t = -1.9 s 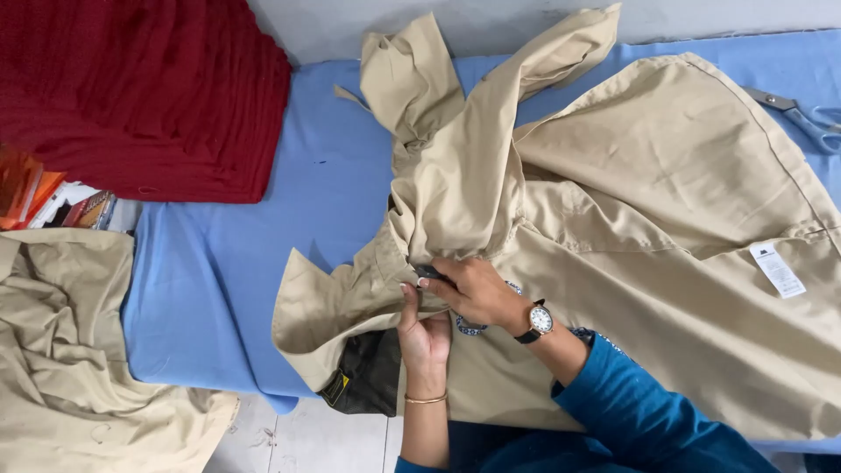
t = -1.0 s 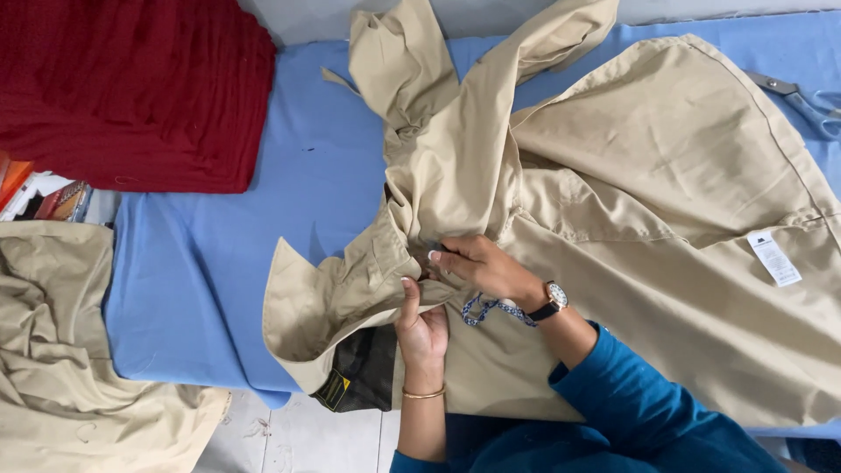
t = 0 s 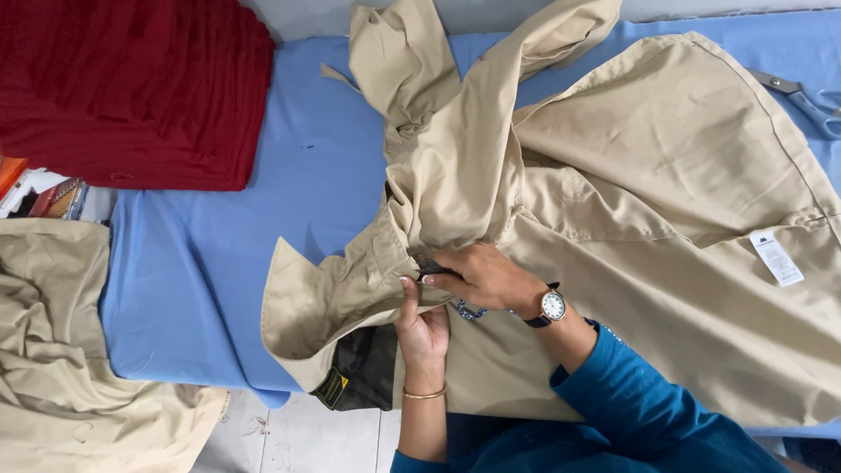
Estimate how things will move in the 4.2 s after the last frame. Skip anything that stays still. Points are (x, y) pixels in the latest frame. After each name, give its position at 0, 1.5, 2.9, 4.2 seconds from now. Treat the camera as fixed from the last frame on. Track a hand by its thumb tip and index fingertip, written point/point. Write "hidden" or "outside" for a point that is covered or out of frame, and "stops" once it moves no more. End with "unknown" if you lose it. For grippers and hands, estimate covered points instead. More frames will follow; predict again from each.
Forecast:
small dark thread snips on a cord: (431, 269) (444, 255) (437, 269) (406, 270)
left hand: (405, 273)/(406, 255) (409, 271)/(409, 259) (427, 326)/(379, 334) (350, 271)/(350, 260)
right hand: (419, 274)/(448, 277) (415, 277)/(436, 267) (406, 272)/(393, 274) (407, 282)/(404, 290)

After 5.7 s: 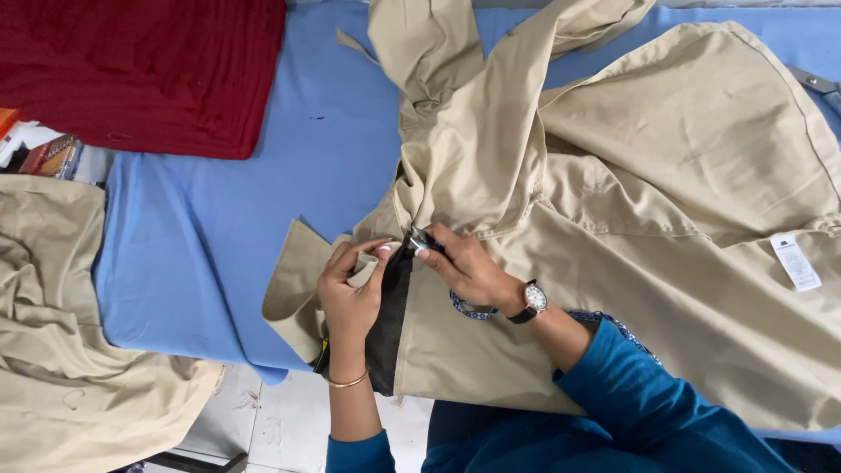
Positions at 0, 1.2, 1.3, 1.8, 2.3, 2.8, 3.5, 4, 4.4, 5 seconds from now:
small dark thread snips on a cord: (424, 240) (411, 247) (412, 247) (408, 250) (404, 250) (404, 248) (432, 218) (414, 249) (407, 254) (457, 325)
left hand: (389, 244)/(388, 238) (383, 244)/(384, 254) (383, 245)/(385, 254) (372, 248)/(377, 261) (372, 249)/(379, 263) (375, 251)/(379, 264) (390, 254)/(398, 270) (387, 259)/(401, 275) (381, 255)/(385, 262) (279, 216)/(252, 201)
right hand: (420, 250)/(416, 246) (413, 255)/(421, 255) (413, 252)/(422, 254) (406, 260)/(411, 258) (402, 254)/(407, 257) (403, 256)/(407, 258) (436, 223)/(430, 242) (414, 251)/(413, 275) (414, 262)/(411, 280) (460, 328)/(463, 328)

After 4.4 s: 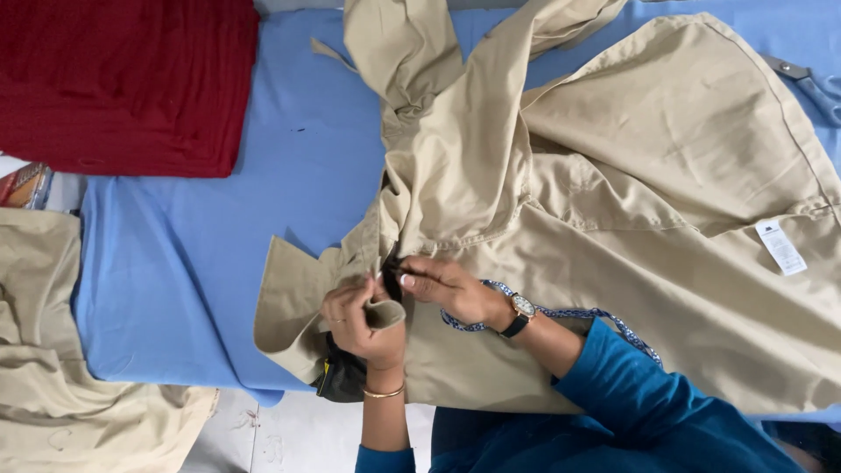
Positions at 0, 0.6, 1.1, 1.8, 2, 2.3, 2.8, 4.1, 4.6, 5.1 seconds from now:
beige shirt with dark yoke lining: (568, 226) (566, 228) (562, 233) (527, 230) (550, 226) (520, 226) (569, 229) (560, 219) (568, 219) (573, 216)
small dark thread snips on a cord: (396, 268) (451, 336) (739, 332) (792, 392) outside outside (838, 259) outside (832, 275) (794, 252)
left hand: (369, 271)/(373, 278) (262, 235)/(233, 223) (314, 250)/(315, 255) (439, 300)/(431, 283) (433, 287)/(427, 293) (558, 61)/(571, 36) (565, 282)/(586, 254) (775, 243)/(770, 238) (788, 234)/(767, 238) (795, 234)/(773, 236)
right hand: (403, 276)/(401, 293) (453, 339)/(456, 339) (707, 328)/(704, 290) (753, 373)/(731, 368) outside outside (808, 247)/(808, 236) outside (824, 273)/(818, 271) (787, 261)/(795, 274)

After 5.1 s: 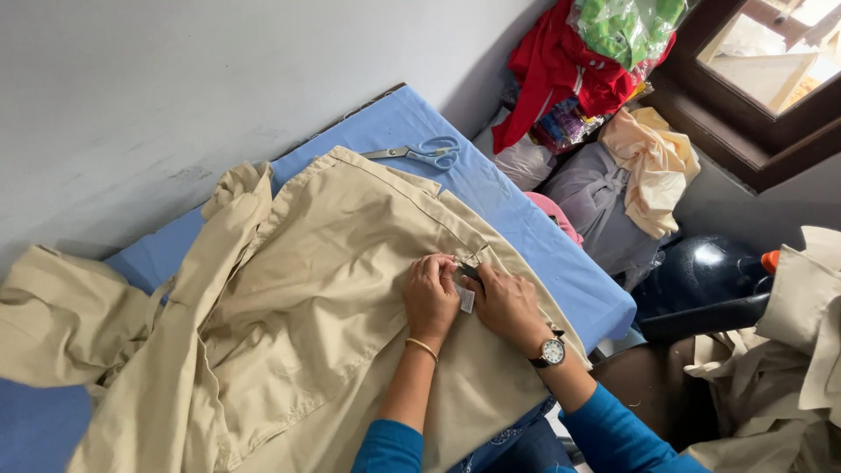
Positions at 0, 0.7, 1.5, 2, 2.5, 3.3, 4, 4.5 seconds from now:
small dark thread snips on a cord: (468, 271) (520, 244) (517, 251) (491, 270) (509, 263) (487, 267) (493, 263) (492, 260)
left hand: (456, 261)/(450, 268) (472, 254)/(464, 257) (473, 258)/(466, 262) (475, 258)/(468, 261) (480, 263)/(476, 257) (477, 258)/(468, 263) (462, 253)/(459, 258) (456, 243)/(454, 240)
right hand: (467, 281)/(482, 282) (514, 245)/(509, 265) (508, 249)/(504, 266) (483, 277)/(502, 284) (501, 267)/(514, 280) (481, 274)/(499, 280) (489, 268)/(503, 277) (487, 267)/(503, 278)

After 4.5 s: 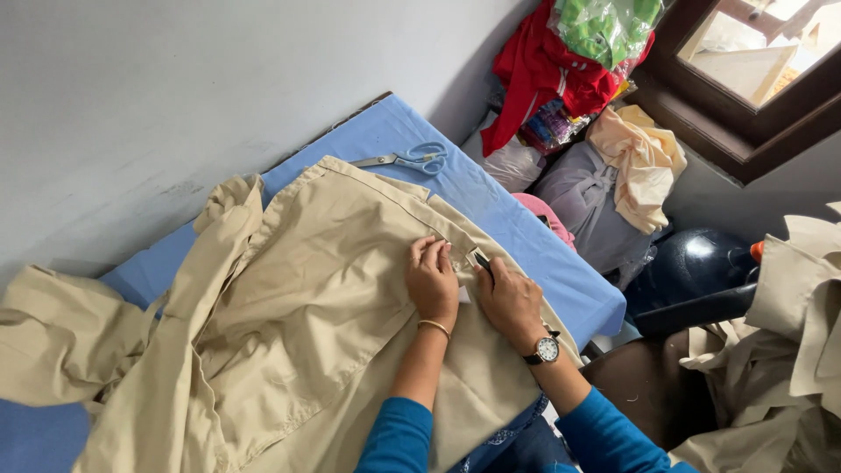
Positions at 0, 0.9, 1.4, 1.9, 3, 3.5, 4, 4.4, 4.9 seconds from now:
beige shirt with dark yoke lining: (300, 355) (305, 350) (306, 347) (303, 343) (304, 340) (309, 384) (289, 414) (301, 410) (310, 404)
small dark thread snips on a cord: (482, 261) (468, 238) (470, 236) (465, 238) (477, 224) (499, 225) (414, 310) (298, 387) (324, 338)
left hand: (446, 245)/(444, 243) (425, 242)/(425, 246) (446, 239)/(441, 243) (433, 235)/(429, 243) (413, 236)/(418, 243) outside outside (295, 420)/(263, 416) (279, 428)/(283, 434)
right hand: (477, 268)/(494, 278) (457, 243)/(475, 246) (458, 241)/(474, 237) (458, 245)/(471, 241) (468, 224)/(478, 229) (494, 214)/(497, 239) (398, 311)/(386, 326) (284, 399)/(273, 380) (308, 352)/(312, 348)

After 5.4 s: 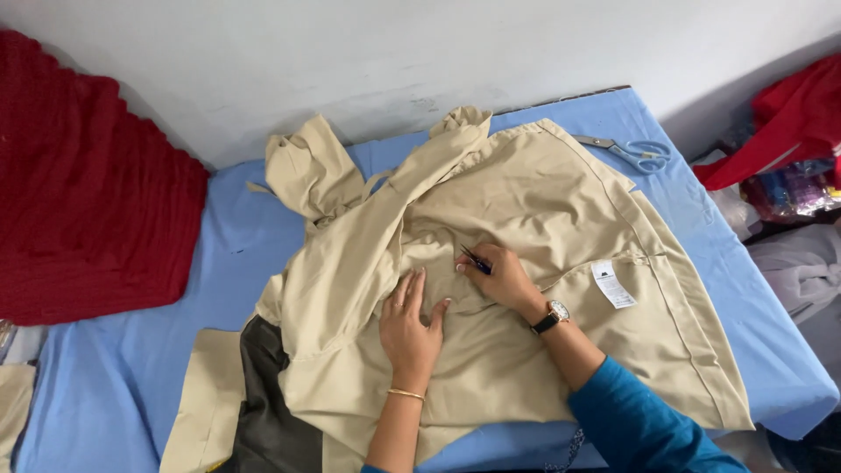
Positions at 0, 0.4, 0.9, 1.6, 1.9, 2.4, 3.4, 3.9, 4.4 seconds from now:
small dark thread snips on a cord: (477, 260) (479, 259) (483, 255) (451, 284) (444, 301) (438, 306) (474, 249) (470, 252) (461, 257)
left hand: (445, 295)/(426, 276) (447, 277)/(441, 282) (431, 298)/(417, 286) (422, 300)/(419, 302) (420, 297)/(417, 300) (424, 296)/(422, 304) (404, 296)/(404, 298) (412, 382)/(418, 404) (411, 433)/(416, 410)
right hand: (462, 267)/(462, 260) (465, 266)/(467, 259) (469, 265)/(471, 259) (447, 292)/(446, 292) (445, 310)/(455, 305) (439, 312)/(458, 311) (476, 256)/(474, 268) (470, 258)/(493, 275) (465, 264)/(466, 276)

